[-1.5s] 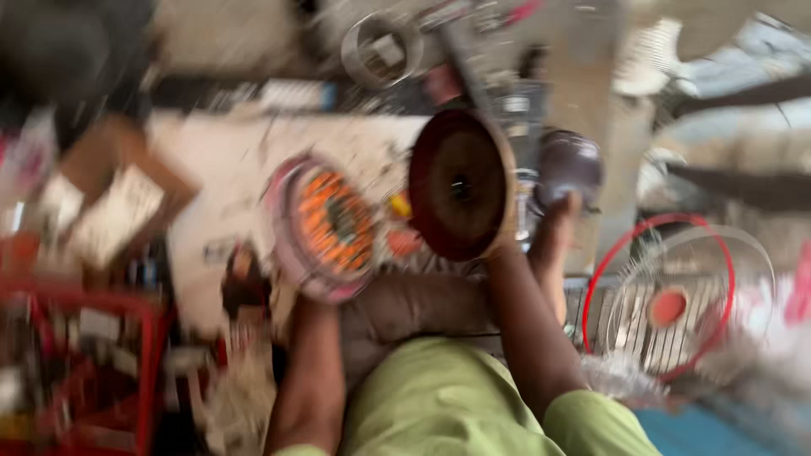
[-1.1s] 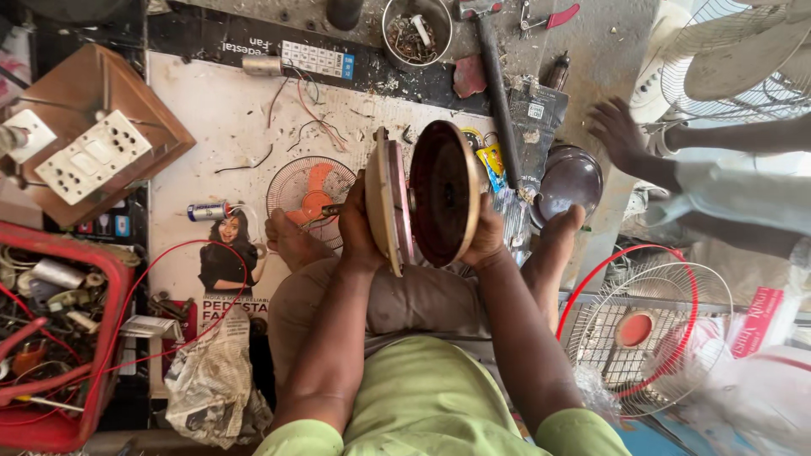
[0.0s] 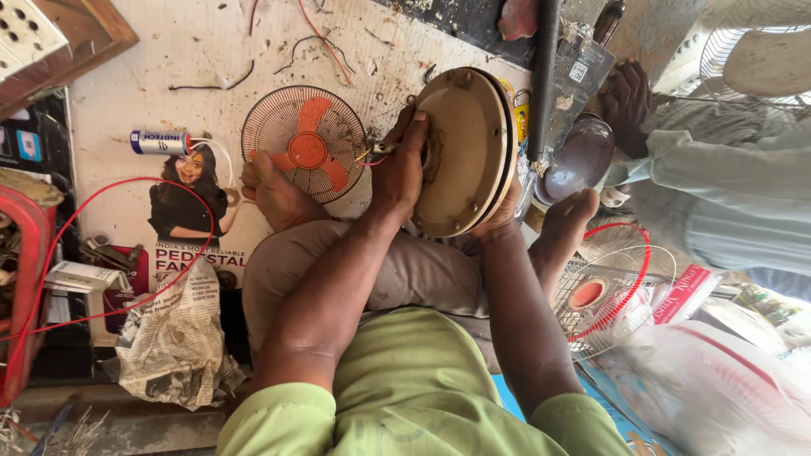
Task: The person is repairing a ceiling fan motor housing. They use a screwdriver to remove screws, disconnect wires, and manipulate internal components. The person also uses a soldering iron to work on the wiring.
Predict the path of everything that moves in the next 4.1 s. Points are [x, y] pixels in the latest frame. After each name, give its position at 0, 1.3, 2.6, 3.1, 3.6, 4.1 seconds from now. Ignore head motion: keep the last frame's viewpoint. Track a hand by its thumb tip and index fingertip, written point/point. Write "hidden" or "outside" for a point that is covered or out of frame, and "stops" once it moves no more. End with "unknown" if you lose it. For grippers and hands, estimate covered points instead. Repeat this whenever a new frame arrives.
beige fan motor housing with stator and shaft: [454, 152] [456, 155] [440, 135] [442, 135] [455, 147] [408, 185]
left hand: [418, 118]/[418, 101] [438, 123]/[416, 89] [440, 104]/[419, 62] [465, 118]/[459, 74] [504, 151]/[512, 105] [387, 167]/[372, 122]
right hand: [511, 154]/[470, 138] [489, 137]/[438, 126] [457, 113]/[397, 109] [453, 107]/[393, 105] [451, 98]/[392, 99] [443, 105]/[385, 114]

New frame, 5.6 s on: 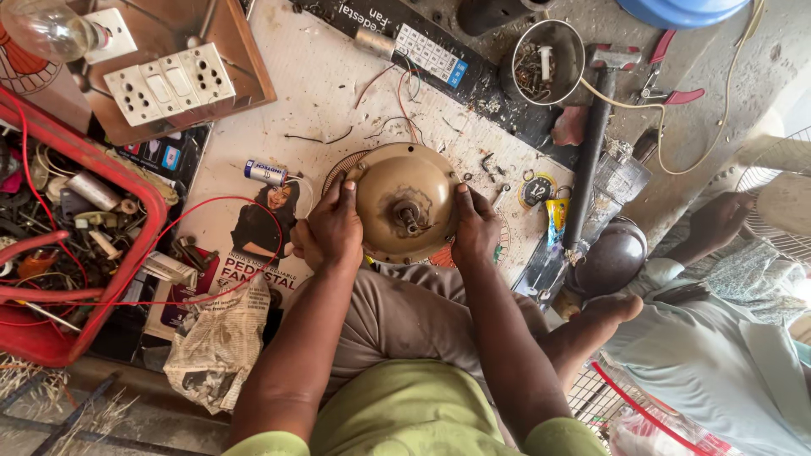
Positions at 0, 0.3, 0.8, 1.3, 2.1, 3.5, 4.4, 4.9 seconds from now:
beige fan motor housing with stator and shaft: [405, 203] [405, 202] [404, 196] [393, 193] [391, 209] [395, 213] [394, 177] [403, 179]
left hand: [350, 183]/[344, 172] [351, 182]/[346, 171] [387, 179]/[366, 176] [376, 177]/[360, 163] [399, 197]/[340, 196] [403, 204]/[345, 202] [385, 194]/[354, 169] [392, 166]/[354, 133]
right hand: [464, 188]/[459, 187] [464, 189]/[459, 184] [435, 187]/[446, 181] [428, 193]/[440, 187] [429, 191]/[430, 186] [414, 174]/[432, 168] [424, 192]/[434, 170] [434, 191]/[445, 178]

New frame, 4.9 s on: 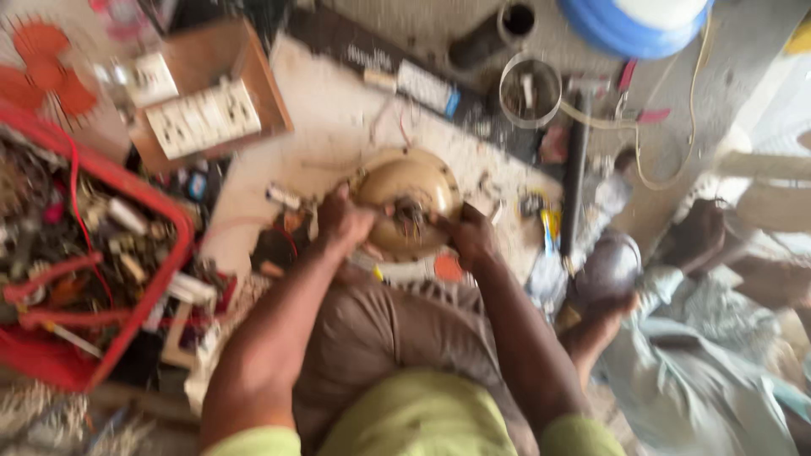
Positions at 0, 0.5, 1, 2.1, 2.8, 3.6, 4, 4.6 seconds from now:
beige fan motor housing with stator and shaft: [405, 205] [397, 205] [399, 203] [441, 181] [431, 182] [402, 209] [410, 206] [415, 206]
small white tube: hidden hidden hidden hidden hidden [547, 217] [472, 216] [445, 197]
left hand: [396, 192]/[360, 166] [382, 205]/[347, 185] [411, 204]/[360, 137] [416, 205]/[427, 130] [415, 211]/[413, 130] [392, 220]/[342, 190] [403, 212]/[365, 208] [414, 206]/[383, 209]
right hand: [434, 215]/[444, 204] [425, 209]/[429, 203] [415, 237]/[397, 243] [484, 219]/[465, 235] [500, 220]/[496, 233] [532, 222]/[536, 221] [476, 222]/[474, 212] [450, 202]/[451, 192]

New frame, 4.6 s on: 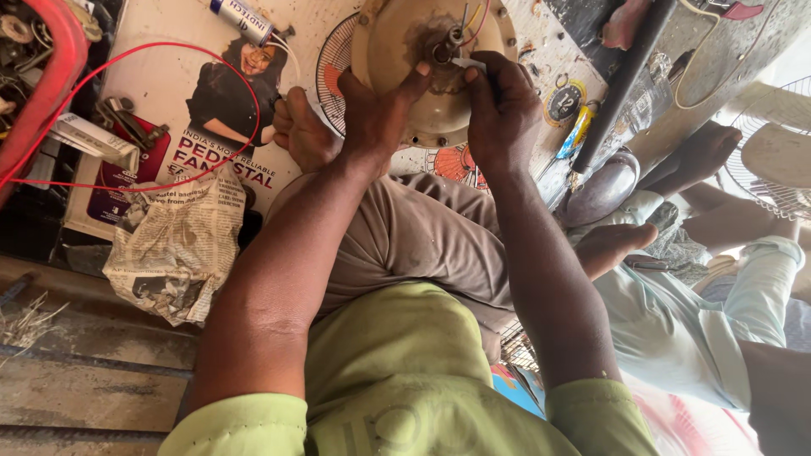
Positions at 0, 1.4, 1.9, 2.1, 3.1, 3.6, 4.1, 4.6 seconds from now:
small white tube: [468, 63] [492, 66] [563, 103] [557, 101] hidden hidden [521, 127] [517, 135]
left hand: [424, 68]/[375, 64] [434, 70]/[379, 69] [428, 76]/[373, 65] [422, 77]/[376, 60] outside [354, 19]/outside [461, 100]/[469, 83] [477, 131]/[499, 113]
right hand: [473, 71]/[477, 58] [500, 74]/[496, 61] [565, 118]/[568, 103] [554, 115]/[555, 113] [533, 120]/[542, 126] [526, 102]/[534, 106] [517, 140]/[527, 122] [519, 133]/[519, 107]

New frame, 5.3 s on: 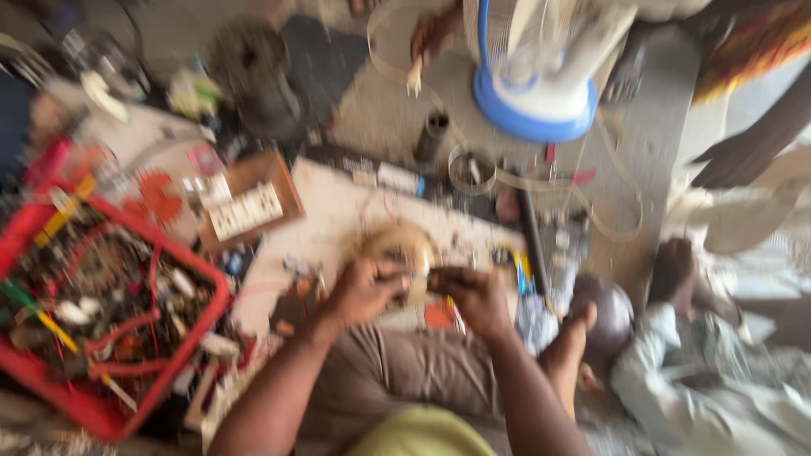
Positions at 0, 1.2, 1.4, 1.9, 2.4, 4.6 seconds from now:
beige fan motor housing with stator and shaft: [395, 257] [395, 257] [395, 257] [395, 257] [397, 265] [410, 293]
small white tube: [422, 272] [423, 298] [422, 281] [472, 200] [476, 180] [476, 180]
left hand: [408, 282]/[416, 272] [418, 293]/[419, 292] [410, 274]/[412, 273] [349, 274]/[349, 274] [373, 274]/[367, 279] [330, 287]/[324, 277]
right hand: [438, 282]/[434, 272] [428, 303]/[424, 298] [426, 287]/[422, 280] [469, 202]/[472, 198] [493, 244]/[491, 240] unknown

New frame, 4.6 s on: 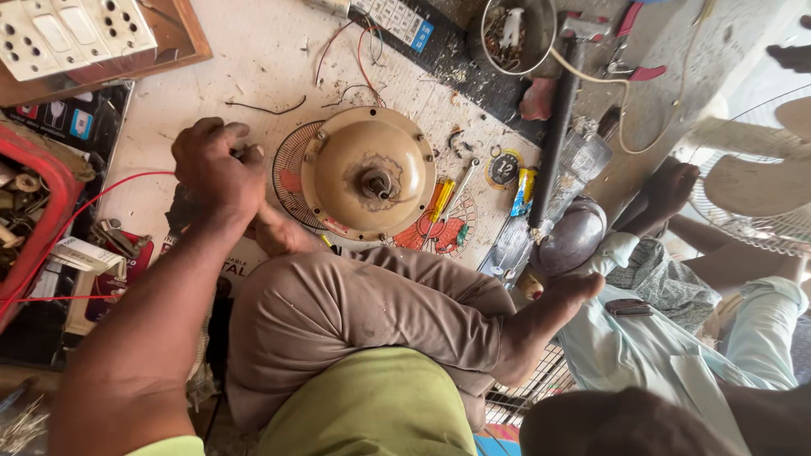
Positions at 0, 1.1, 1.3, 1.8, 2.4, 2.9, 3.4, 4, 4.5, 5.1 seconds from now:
beige fan motor housing with stator and shaft: [369, 174] [392, 166] [377, 166] [308, 172] [294, 173] [327, 182] [361, 185] [384, 188] [386, 187] [376, 170]
hammer with dark handle: [558, 120] [558, 120] [558, 120] [541, 116] [513, 96] [536, 72] stops
steel cup of screws: [517, 32] [517, 32] [517, 32] [517, 32] [517, 32] [511, 27] [483, 77] [487, 66] stops
left hand: [253, 150]/[243, 135] [258, 161]/[248, 158] [365, 182]/[347, 163] [299, 185]/[281, 167] [284, 188]/[267, 155] [325, 169]/[274, 160] [358, 171]/[285, 171] [390, 184]/[316, 179] [393, 183]/[320, 179] [368, 183]/[310, 156]

